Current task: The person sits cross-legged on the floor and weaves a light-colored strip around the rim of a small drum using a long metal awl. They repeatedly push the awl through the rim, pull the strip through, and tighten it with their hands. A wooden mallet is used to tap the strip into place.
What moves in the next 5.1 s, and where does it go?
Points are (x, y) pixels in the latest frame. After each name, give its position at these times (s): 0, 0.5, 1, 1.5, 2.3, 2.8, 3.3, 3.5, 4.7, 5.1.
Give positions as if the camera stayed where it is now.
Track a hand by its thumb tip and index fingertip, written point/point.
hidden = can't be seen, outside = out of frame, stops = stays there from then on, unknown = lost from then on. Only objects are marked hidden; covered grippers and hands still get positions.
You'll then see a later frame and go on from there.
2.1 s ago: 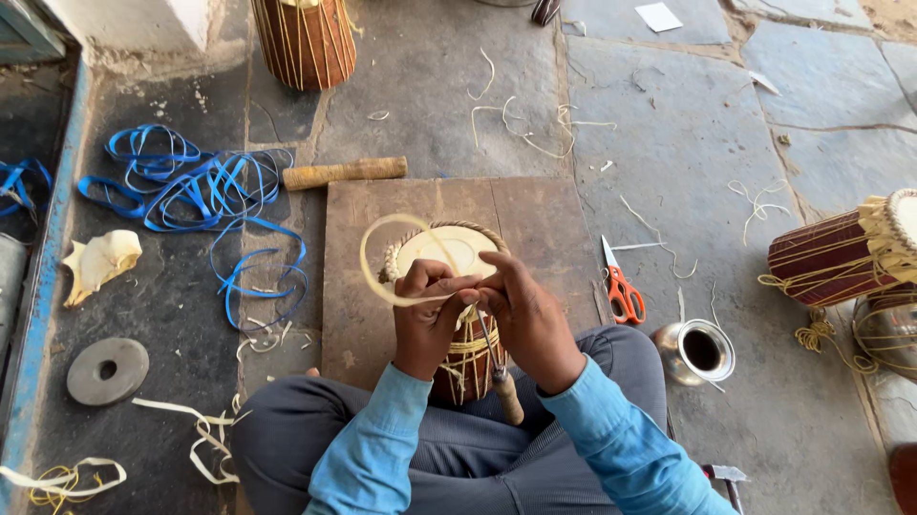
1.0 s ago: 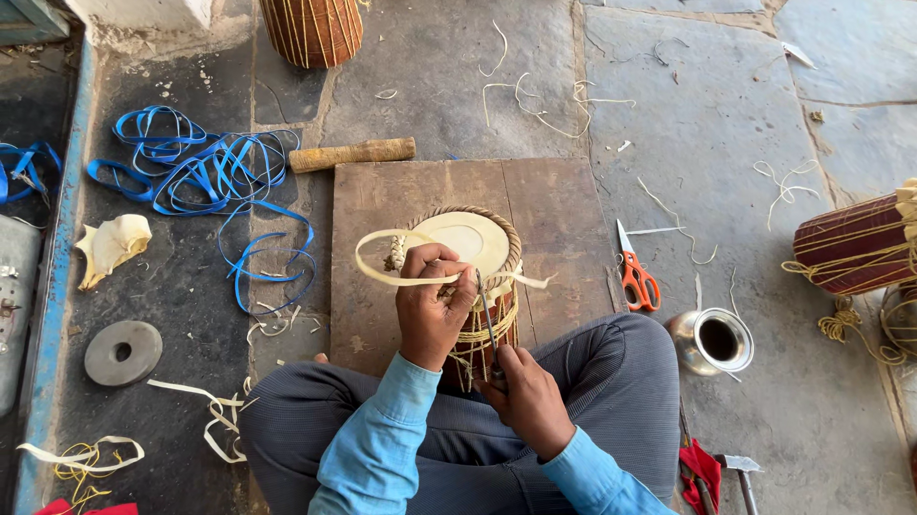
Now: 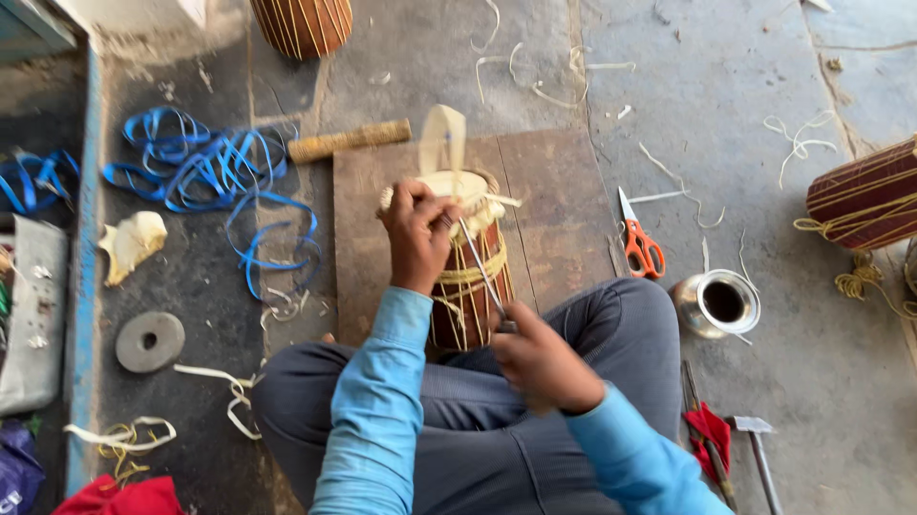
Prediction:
small drum with braided rim: (458, 257) (456, 264) (440, 258) (448, 251) (449, 251) (458, 242) (459, 238) (456, 236) (474, 240) (466, 240)
long metal awl with wooden handle: (500, 315) (552, 496) (576, 482) (576, 482) (576, 482) (668, 447) (621, 214) (584, 194) (561, 225) (681, 318)
light-colored weaving strip: (441, 143) (427, 190) (476, 300) (512, 365) (489, 332) (545, 366) (545, 366) (545, 366) (541, 303) (543, 305)
left hand: (463, 212)/(451, 206) (449, 235)/(445, 229) (439, 256)/(439, 252) (459, 265)/(454, 254) (482, 268)/(470, 260) (488, 286)/(480, 284) (480, 276)/(474, 272) (482, 276)/(474, 272) (509, 303)/(488, 293) (509, 306)/(496, 283)
right hand: (498, 336)/(493, 328) (557, 473)/(548, 451) (493, 342)/(503, 336) (476, 301)/(492, 287) (509, 365)/(510, 350) (704, 483)/(670, 438) (762, 170)/(696, 171) (716, 152)/(652, 137) (639, 181)/(625, 128) (732, 338)/(681, 295)

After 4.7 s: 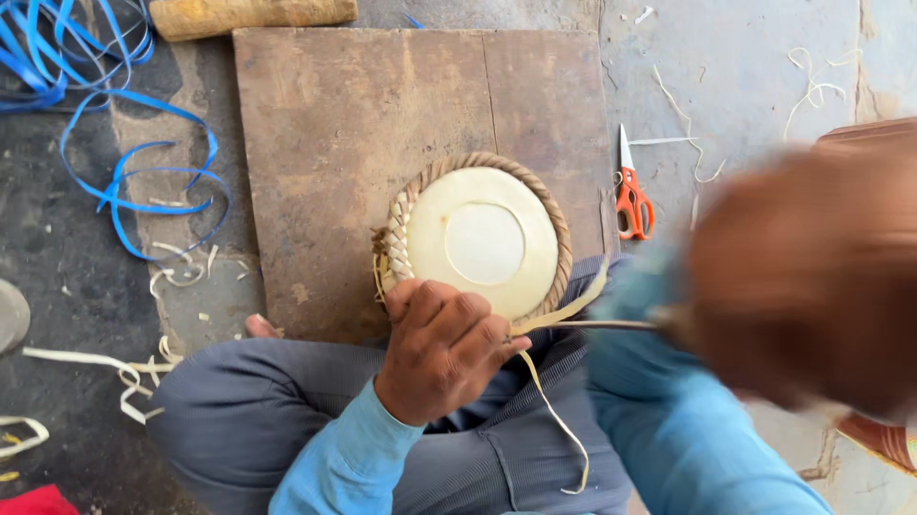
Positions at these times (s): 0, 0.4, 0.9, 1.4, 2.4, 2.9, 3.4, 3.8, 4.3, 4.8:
small drum with braided rim: (480, 240) (470, 242) (456, 243) (434, 237) (428, 256) (459, 259) (441, 249) (440, 250) (441, 246) (439, 240)
long metal awl with wooden handle: (666, 326) (736, 387) (683, 376) (606, 386) (533, 412) (533, 412) (533, 412) (508, 384) (500, 379) (499, 376)
light-colored weaving strip: (552, 318) (555, 325) (553, 320) (530, 307) (504, 336) (491, 286) (458, 272) stops
left hand: (524, 343)/(499, 332) (522, 345)/(510, 318) (512, 336)/(502, 312) (499, 322)/(484, 292) (483, 315)/(484, 303) (491, 317)/(479, 304) (484, 284)/(462, 277) (477, 276)/(451, 280) stops
right hand: (806, 267)/(825, 167) (783, 414)/(735, 347) (722, 421)/(682, 362) (632, 407)/(598, 361) (539, 359)/(536, 327) (514, 306)/(503, 278) (531, 343)/(528, 299) (484, 390)/(476, 359) (476, 382)/(474, 351) (475, 381)/(472, 351)

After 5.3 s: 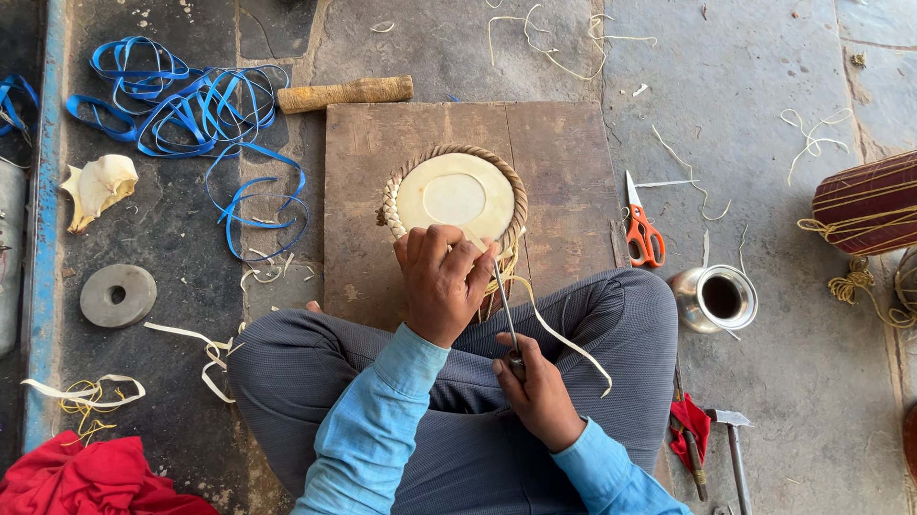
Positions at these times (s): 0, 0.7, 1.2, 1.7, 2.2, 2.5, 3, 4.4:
small drum with braided rim: (456, 215) (436, 223) (461, 236) (465, 240) (472, 242) (476, 250) (479, 248) (478, 257)
long metal awl with wooden handle: (516, 358) (519, 449) (552, 460) (552, 460) (552, 460) (552, 460) (552, 460) (708, 238)
light-colored weaving strip: (480, 246) (465, 180) (504, 293) (536, 314) (513, 312) (530, 325) (513, 355) (513, 355)
left hand: (497, 249)/(480, 252) (448, 192)/(437, 193) (503, 306)/(501, 275) (507, 310)/(515, 284) (506, 312)/(510, 277) (505, 314)/(502, 289) (497, 329)/(501, 293) (482, 283)/(483, 268)
right hand: (496, 364)/(501, 336) (540, 435)/(536, 418) (525, 322)/(523, 310) (526, 366)/(530, 366) (534, 330)/(532, 329) (553, 323)/(555, 329) (575, 453)/(575, 415) (803, 194)/(788, 196)

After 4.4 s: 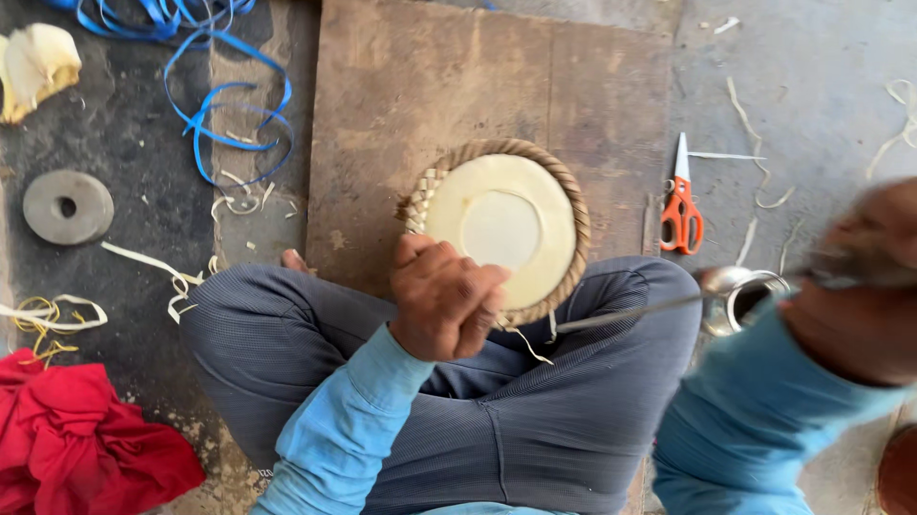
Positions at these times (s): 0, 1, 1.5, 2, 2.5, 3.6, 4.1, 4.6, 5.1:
small drum with braided rim: (499, 232) (465, 220) (485, 222) stops
long metal awl with wooden handle: (810, 272) (469, 180) (530, 249) (533, 219) stops
light-colored weaving strip: (527, 345) (527, 345) (527, 345) (474, 304) (451, 306) (456, 347) (454, 349) (472, 320) (466, 350)
left hand: (500, 288)/(503, 266) (473, 271)/(477, 246) (475, 262)/(478, 249) (473, 326)/(463, 327) (441, 346)/(451, 358) (465, 338)/(471, 329) (450, 305)/(450, 296) (456, 312)/(452, 303) (462, 311)/(462, 301)
right hand: outside (523, 131)/(506, 132) (659, 147)/(625, 167) (482, 340)/(498, 307) (467, 396)/(458, 404) (496, 402)/(501, 366) (446, 462)/(431, 423) (483, 378)/(482, 351) (493, 340)/(486, 323)

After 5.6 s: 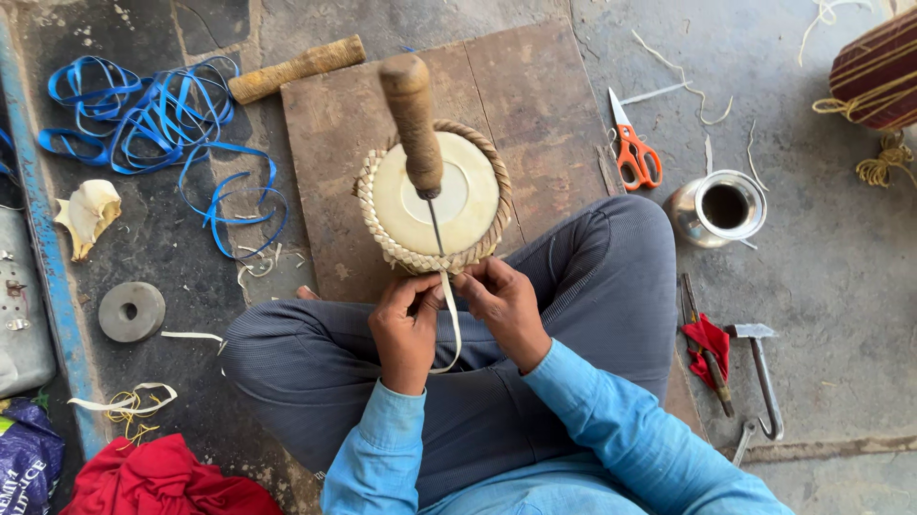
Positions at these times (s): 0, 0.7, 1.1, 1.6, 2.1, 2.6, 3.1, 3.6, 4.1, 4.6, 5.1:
small drum with braided rim: (433, 197) (412, 202) (436, 188) (443, 190) (445, 195) (434, 203) (425, 200) (438, 203) (445, 205) (446, 206) (466, 248)
long metal awl with wooden handle: (421, 154) (415, 131) (552, 59) (492, 381) (500, 434) (500, 434) (727, 284) (820, 172) (585, 146) (445, 164) (325, 152)
light-colored weaving strip: (454, 322) (440, 304) (440, 304) (440, 304) (465, 206) (452, 187) (385, 118) (390, 127) (393, 104) (360, 121) (412, 200)
left hand: (443, 283)/(436, 275) (430, 271)/(455, 252) (442, 266)/(454, 255) (443, 257)/(432, 228) (433, 266)/(430, 253) (455, 248)/(434, 239) (448, 231)/(428, 234) (447, 218)/(428, 216) (433, 209)/(421, 213) (428, 204)/(419, 207) (434, 217)/(425, 209)
right hand: (461, 276)/(461, 280) (385, 155)/(439, 71) outside (492, 362)/(472, 340) (520, 122)/(494, 134) (515, 334)/(503, 327) (696, 311)/(681, 259) (810, 160)/(840, 146) (725, 57)/(678, 45) (583, 32)/(566, 72) (271, 71)/(301, 116)

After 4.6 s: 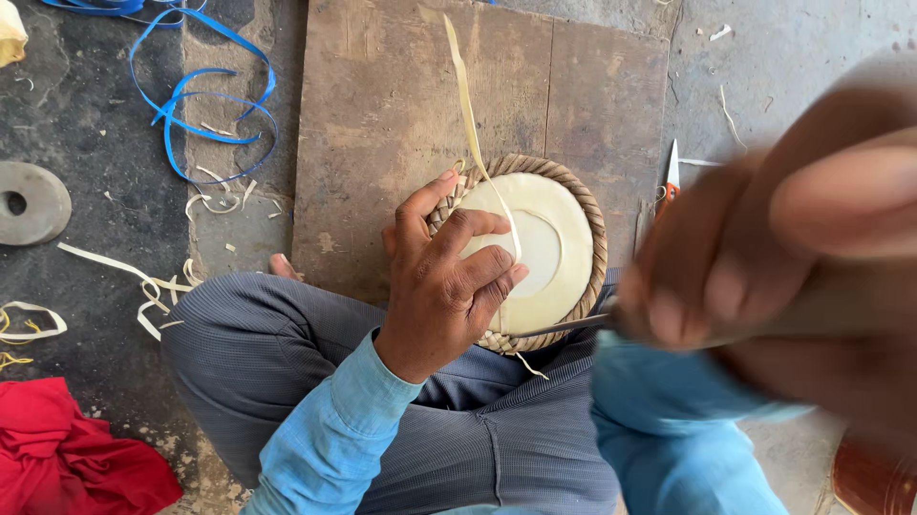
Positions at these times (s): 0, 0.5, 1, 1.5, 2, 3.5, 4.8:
small drum with braided rim: (523, 255) (525, 305) (505, 310) (518, 280) (504, 233) (504, 233) (523, 260)
long metal awl with wooden handle: (645, 318) (574, 356) (518, 241) (581, 293) (513, 224) (513, 224) (535, 216)
light-colored weaving strip: (471, 132) (517, 273) (561, 410) (561, 410) (511, 371) (498, 367) (553, 427)
left hand: (523, 271)/(509, 269) (520, 281)/(511, 267) (533, 284)/(524, 263) (533, 259)/(521, 247) (518, 382)/(506, 368) (469, 336)/(452, 343) (533, 225)/(534, 177)
right hand: outside/(891, 288) (604, 261)/(589, 320) (465, 13)/(463, 62) (696, 180)/(611, 187) (506, 387)/(498, 393) (549, 329)/(550, 322) (574, 324)/(662, 282)

